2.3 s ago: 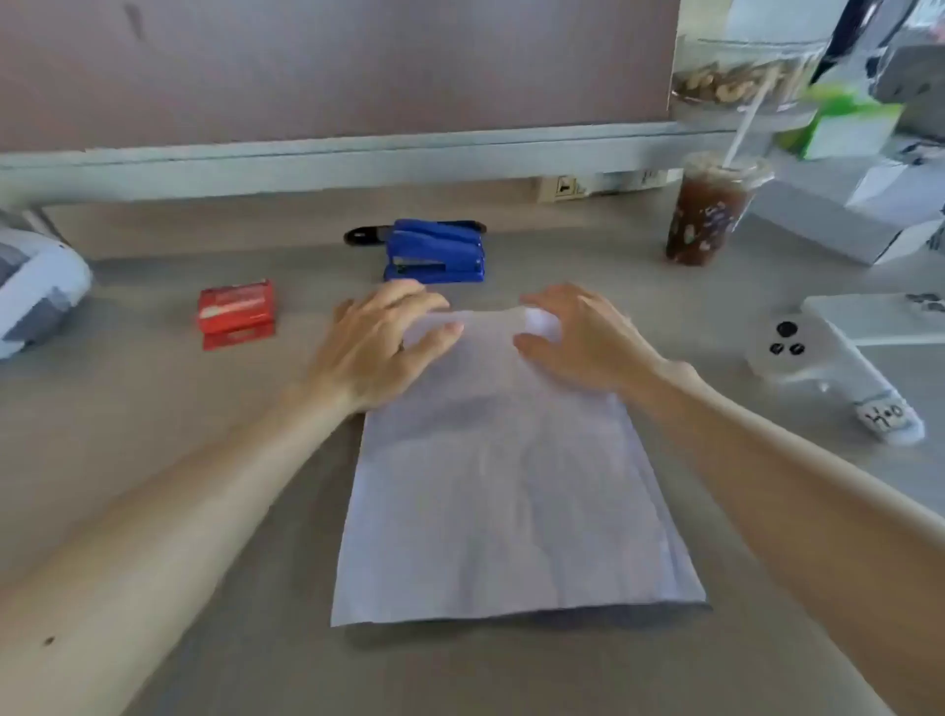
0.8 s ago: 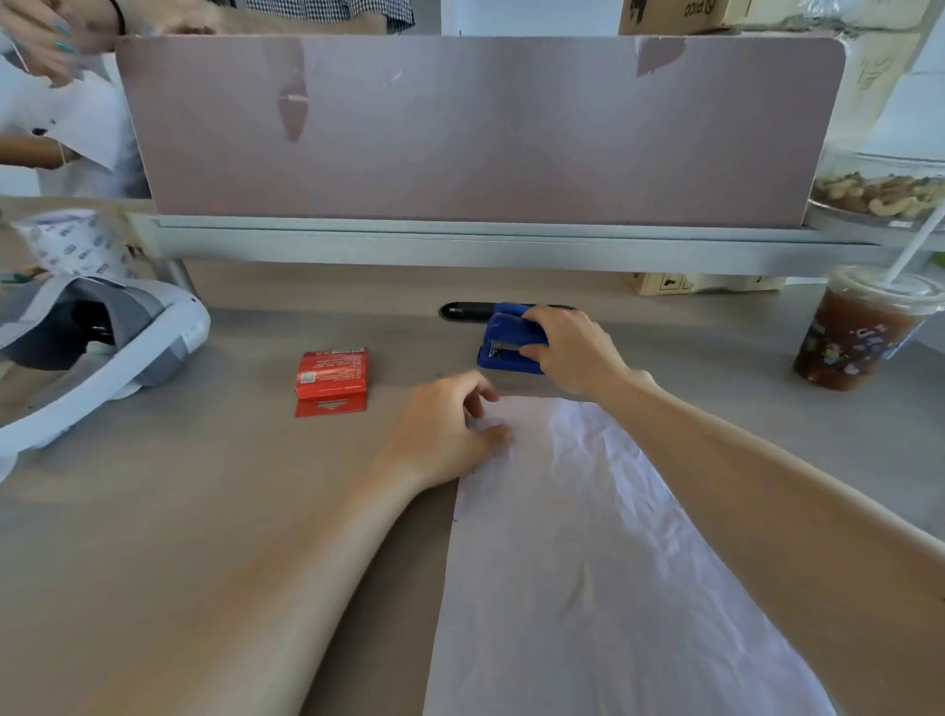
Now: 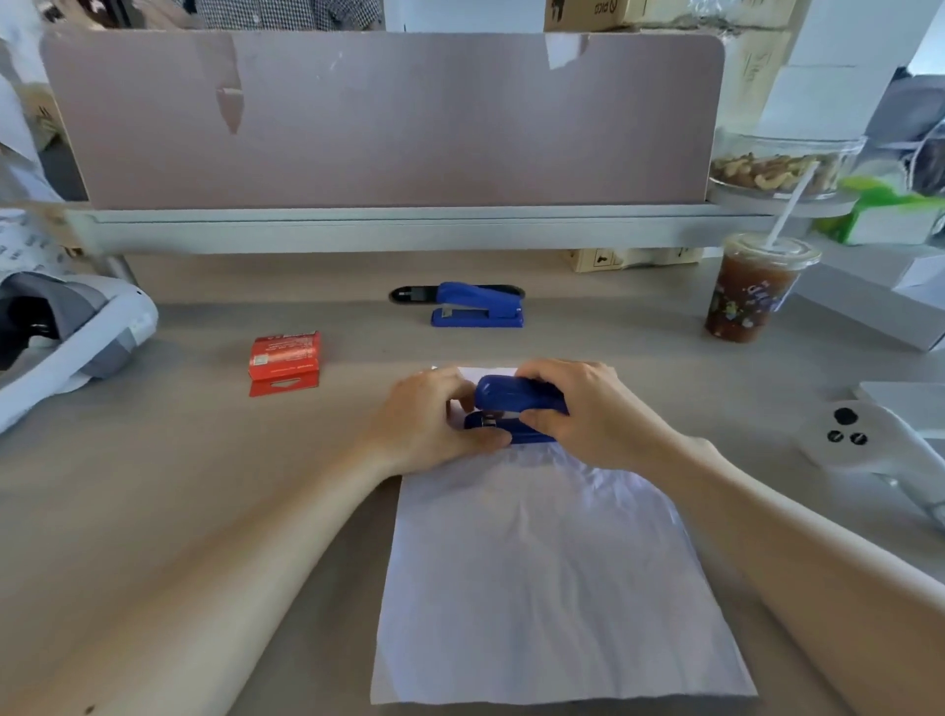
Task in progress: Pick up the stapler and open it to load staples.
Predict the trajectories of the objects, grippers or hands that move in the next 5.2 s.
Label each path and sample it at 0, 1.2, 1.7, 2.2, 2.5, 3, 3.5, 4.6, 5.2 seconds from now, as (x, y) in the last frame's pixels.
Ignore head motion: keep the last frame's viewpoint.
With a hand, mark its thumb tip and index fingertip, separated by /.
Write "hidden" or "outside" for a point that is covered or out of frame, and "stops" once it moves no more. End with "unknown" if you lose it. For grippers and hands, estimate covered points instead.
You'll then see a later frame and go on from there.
blue stapler: (520, 409) (576, 418) (591, 421) (569, 414) stops
red staple box: (285, 363) (285, 363) (285, 363) (306, 364) (291, 357) (299, 355) (322, 365) (379, 377) (385, 383)
left hand: (511, 431)/(496, 410) (513, 437)/(482, 427) (515, 439)/(496, 424) (357, 381)/(339, 360) (319, 368)/(287, 332) (318, 370)/(285, 368) (320, 373)/(289, 356) (395, 416)/(387, 332) (404, 415)/(396, 331)
right hand: (524, 409)/(514, 392) (667, 392)/(673, 374) (620, 395)/(614, 387) (431, 369)/(424, 379) (379, 388)/(374, 401) (383, 395)/(377, 405) (386, 392)/(380, 403) (410, 358)/(396, 352) (415, 361)/(404, 368)

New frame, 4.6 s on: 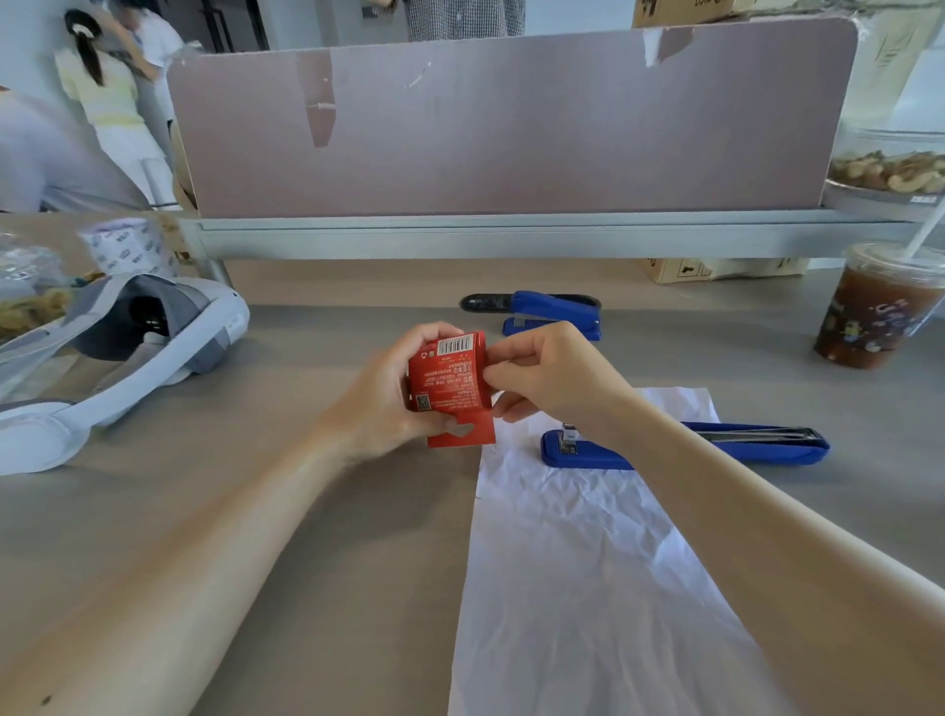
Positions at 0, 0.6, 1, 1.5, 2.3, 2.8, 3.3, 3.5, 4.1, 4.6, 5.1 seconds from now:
red staple box: (452, 387) (455, 393) (455, 392) (451, 390) (451, 387) (456, 386) (448, 384) (453, 398) (447, 405) stops
strip of staples: hidden hidden hidden hidden hidden hidden (491, 350) (504, 353) (518, 354) (586, 364) (588, 393)
left hand: (469, 429)/(464, 343) (478, 429)/(474, 342) (480, 425)/(474, 340) (471, 430)/(471, 344) (476, 422)/(468, 339) (480, 417)/(466, 332) (472, 414)/(456, 334) (472, 405)/(456, 351) (460, 416)/(448, 362) (564, 367)/(570, 351) (584, 406)/(591, 383)
right hand: (487, 371)/(473, 364) (492, 375)/(480, 381) (507, 373)/(488, 387) (512, 362)/(493, 339) (486, 351)/(480, 348) (489, 347)/(477, 356) (518, 341)/(517, 365) (522, 341)/(520, 364) (531, 343)/(530, 354) (599, 357)/(600, 374) (601, 397)/(593, 395)

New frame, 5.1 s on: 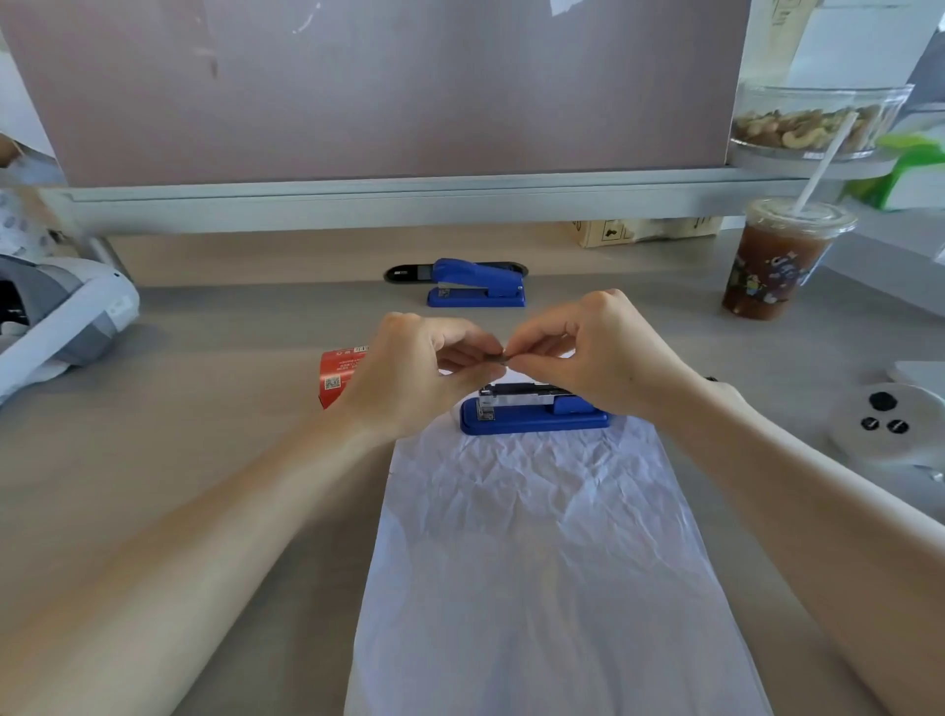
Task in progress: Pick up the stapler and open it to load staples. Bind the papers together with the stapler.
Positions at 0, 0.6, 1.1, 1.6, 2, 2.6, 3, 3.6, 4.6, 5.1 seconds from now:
blue stapler: (569, 413) (564, 413) (558, 417) (569, 405) (565, 399) (570, 399) (561, 389) (530, 401) (654, 389) (676, 395)
strip of staples: (501, 357) (509, 388) (502, 399) hidden hidden hidden hidden hidden hidden hidden
white paper sheets: (539, 534) (539, 534) (539, 534) (539, 534) (539, 534) (539, 534) (539, 534) (539, 534) (539, 534) (520, 516)
left hand: (497, 370)/(503, 347) (497, 415)/(493, 388) (498, 420)/(493, 391) (501, 427)/(489, 399) (504, 430)/(494, 408) (500, 427)/(493, 407) (502, 425)/(489, 403) (484, 429)/(479, 399) (464, 426)/(482, 401) (574, 377)/(554, 334)
right hand: (513, 361)/(505, 359) (526, 384)/(517, 382) (523, 398)/(498, 395) (568, 398)/(553, 360) (677, 414)/(670, 400) (628, 322)/(625, 298) (531, 343)/(516, 319) (499, 375)/(480, 368) (659, 385)/(670, 383) (702, 392)/(703, 384)

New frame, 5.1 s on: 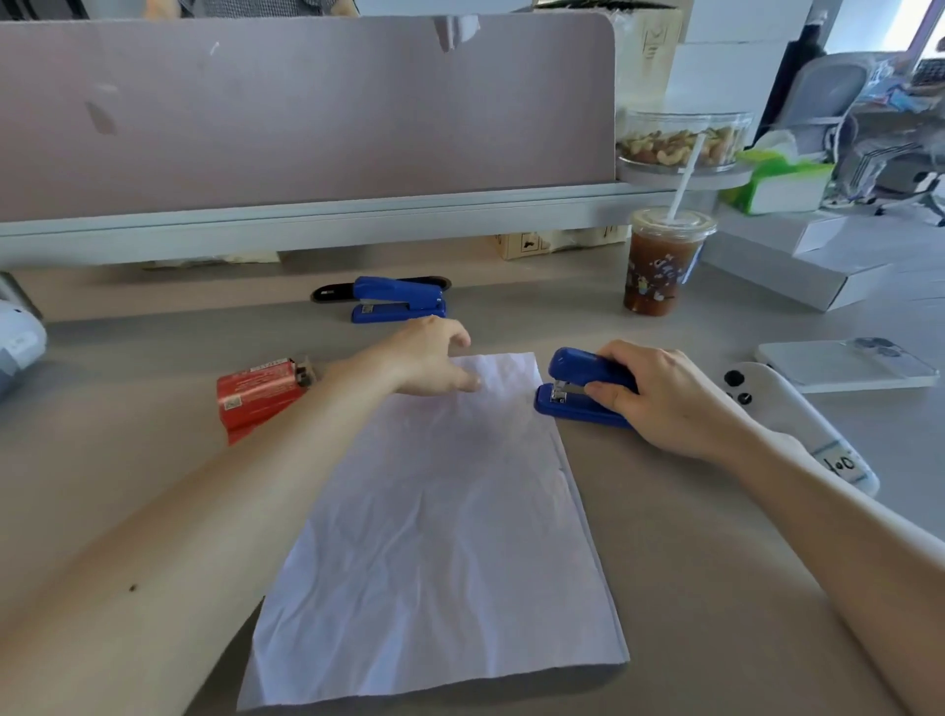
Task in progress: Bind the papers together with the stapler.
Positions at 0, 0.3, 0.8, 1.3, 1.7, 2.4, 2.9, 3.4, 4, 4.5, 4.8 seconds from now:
blue stapler: (594, 390) (599, 389) (603, 399) (601, 408) (589, 414) (581, 423) (580, 426) (577, 428) (551, 421) (568, 420) (588, 412)
white paper sheets: (443, 514) (454, 509) (476, 502) (474, 512) (468, 509) (452, 512) (451, 512) (451, 513) (452, 514) (448, 512) (432, 505)
left hand: (483, 379)/(467, 341) (497, 384)/(469, 358) (483, 356)/(466, 357) (481, 352)/(471, 324) (539, 475)/(512, 378) (529, 487)/(503, 384) (531, 485)/(503, 385) (529, 484)/(502, 382) (531, 486)/(504, 383) (529, 485)/(501, 381) (508, 482)/(488, 378)
right hand: (589, 382)/(592, 375) (592, 382)/(593, 373) (593, 392)/(589, 386) (589, 404)/(574, 393) (563, 359)/(573, 392) (550, 364)/(546, 382) (551, 364)/(551, 386) (556, 369)/(554, 396) (556, 384)/(555, 405) (565, 365)/(568, 392) (589, 355)/(602, 385)

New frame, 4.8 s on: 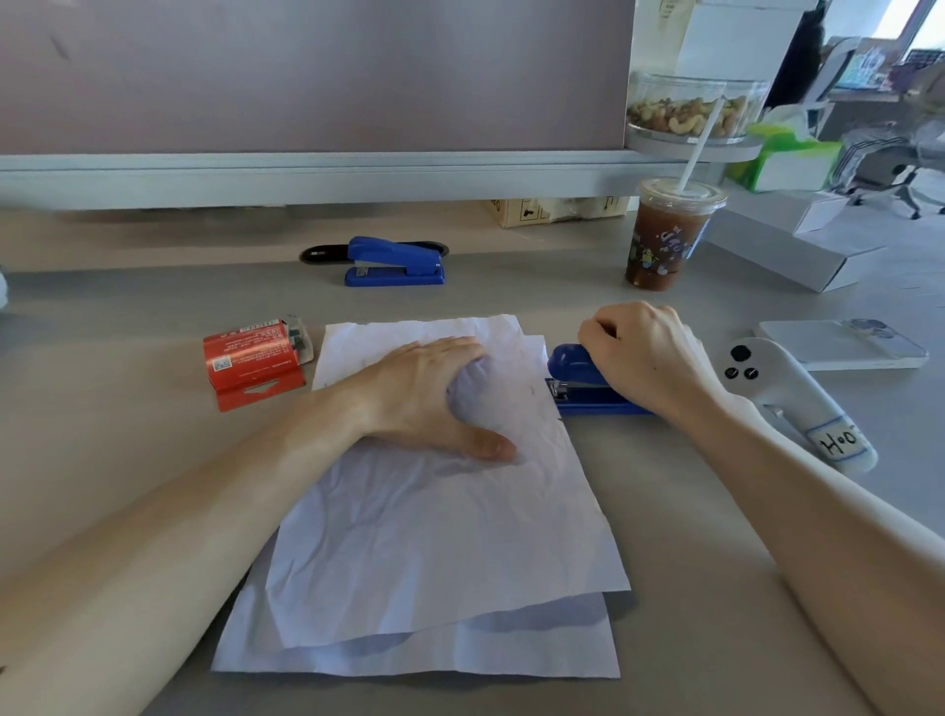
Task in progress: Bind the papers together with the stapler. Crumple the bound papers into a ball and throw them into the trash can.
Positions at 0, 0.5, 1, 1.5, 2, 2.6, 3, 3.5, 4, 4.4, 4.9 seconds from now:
blue stapler: (594, 384) (640, 393) stops
white paper sheets: (440, 472) (424, 486) (469, 494) (507, 478) (521, 378) (497, 339) (500, 356) (523, 365) (511, 457) (493, 405) (551, 342)
left hand: (515, 451)/(491, 346) (459, 440)/(464, 348) (477, 407)/(488, 301) (488, 339)/(449, 340) (496, 311)/(465, 318) (432, 309)/(403, 270) (424, 317)/(431, 291) (422, 314)/(446, 308) (473, 369)/(474, 371) (462, 341)/(488, 334) (476, 284)/(519, 283)
right hand: (598, 325)/(609, 357) (526, 400)/(541, 429) (527, 401)/(518, 356) (523, 364)/(527, 382) (603, 320)/(559, 305) (579, 309)/(568, 321) (573, 319)/(559, 308) (586, 312)/(583, 306) (593, 361)/(557, 366) (599, 266)/(538, 291) (587, 289)/(578, 296)

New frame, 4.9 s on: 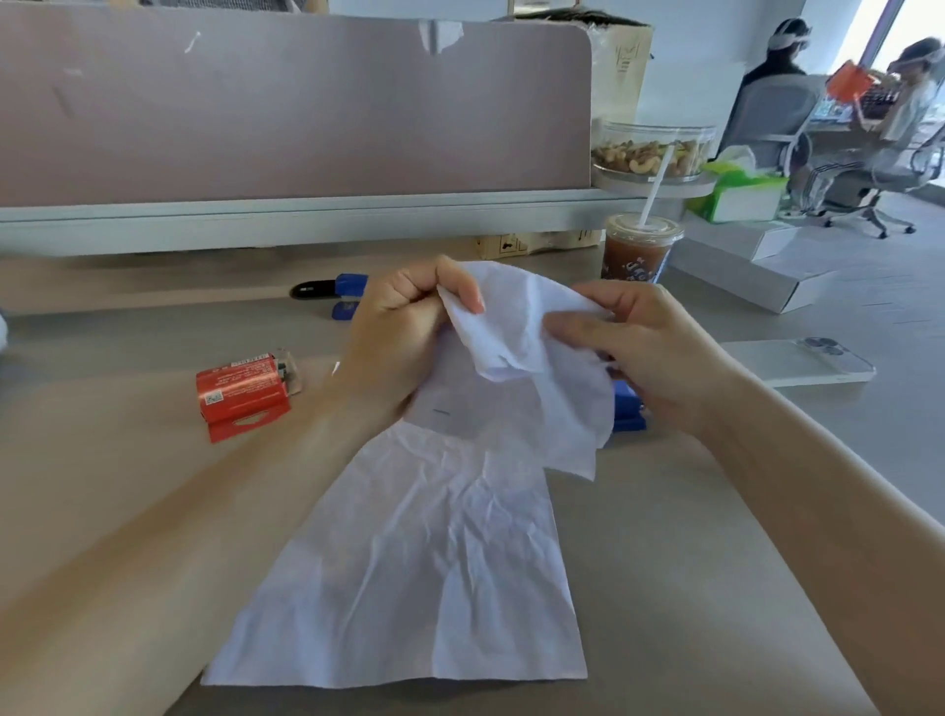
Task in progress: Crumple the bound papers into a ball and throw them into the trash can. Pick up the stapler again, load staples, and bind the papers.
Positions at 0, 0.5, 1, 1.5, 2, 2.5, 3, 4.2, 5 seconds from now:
white paper sheets: (517, 369) outside outside hidden outside outside outside hidden hidden
left hand: (449, 318)/(484, 318) outside/(939, 251) outside unknown
right hand: (549, 320)/(543, 326) (855, 362)/(861, 361) outside outside outside outside outside (537, 413)/(577, 453) (391, 302)/(386, 295)

